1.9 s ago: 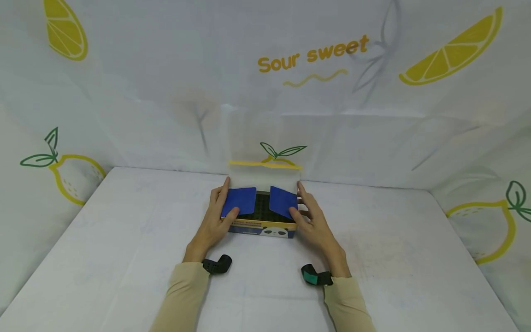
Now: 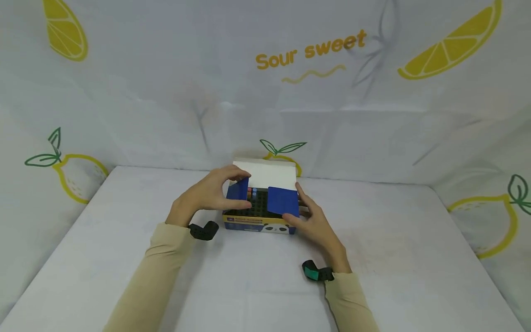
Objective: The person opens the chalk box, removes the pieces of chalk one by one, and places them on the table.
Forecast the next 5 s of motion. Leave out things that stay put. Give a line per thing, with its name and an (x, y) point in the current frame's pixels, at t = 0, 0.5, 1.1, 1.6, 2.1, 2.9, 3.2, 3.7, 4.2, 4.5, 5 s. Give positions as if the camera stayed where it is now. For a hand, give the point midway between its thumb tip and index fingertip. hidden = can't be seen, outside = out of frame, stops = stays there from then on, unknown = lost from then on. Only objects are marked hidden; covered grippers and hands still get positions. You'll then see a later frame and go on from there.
left hand: (255, 191) (231, 188) (228, 204) (238, 197) stops
right hand: (297, 199) (296, 199) (297, 200) (296, 200) (297, 200) (285, 193) (281, 196) (303, 193) (314, 206) (308, 208) (298, 203)

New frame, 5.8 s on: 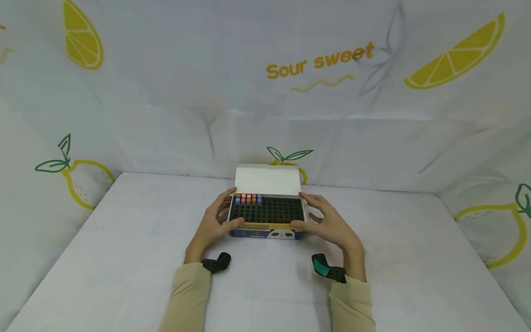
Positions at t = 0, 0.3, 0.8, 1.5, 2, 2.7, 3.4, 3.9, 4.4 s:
blue chalk stick: (260, 201) (260, 201) (260, 201) (259, 201) (260, 195) (278, 204) (310, 255) (310, 262) (308, 262)
right hand: (303, 207) (304, 196) (274, 191) (266, 204) (265, 196) (287, 199) (318, 242) (318, 250) (314, 249)

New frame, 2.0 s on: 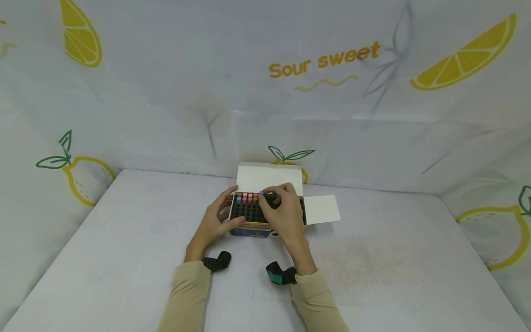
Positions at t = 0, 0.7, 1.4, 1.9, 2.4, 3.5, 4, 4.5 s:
blue chalk stick: (261, 195) (279, 204) (310, 256) (311, 262) stops
right hand: (266, 196) (288, 199) (319, 243) (319, 251) (314, 249) (314, 247) (302, 228) (274, 199)

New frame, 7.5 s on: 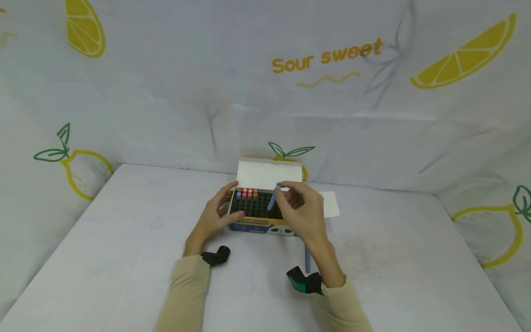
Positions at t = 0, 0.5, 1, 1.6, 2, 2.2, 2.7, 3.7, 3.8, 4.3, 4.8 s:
blue chalk stick: (274, 197) (289, 213) (310, 237) (319, 257) (318, 258) (317, 258) (317, 257) (319, 252) stops
right hand: (282, 191) (299, 207) (315, 230) (324, 245) (321, 245) (319, 245) (320, 245) (320, 240) (319, 240) (307, 223) (287, 190)

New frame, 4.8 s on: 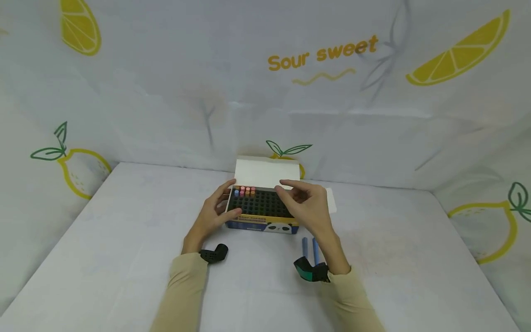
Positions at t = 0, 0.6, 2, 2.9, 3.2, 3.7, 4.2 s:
orange chalk stick: (253, 194) (252, 192) (252, 191) (252, 189) (254, 189) (270, 206) (288, 226)
right hand: (284, 188) (260, 187) (258, 192) (259, 185) (263, 183) (277, 201) (295, 220)

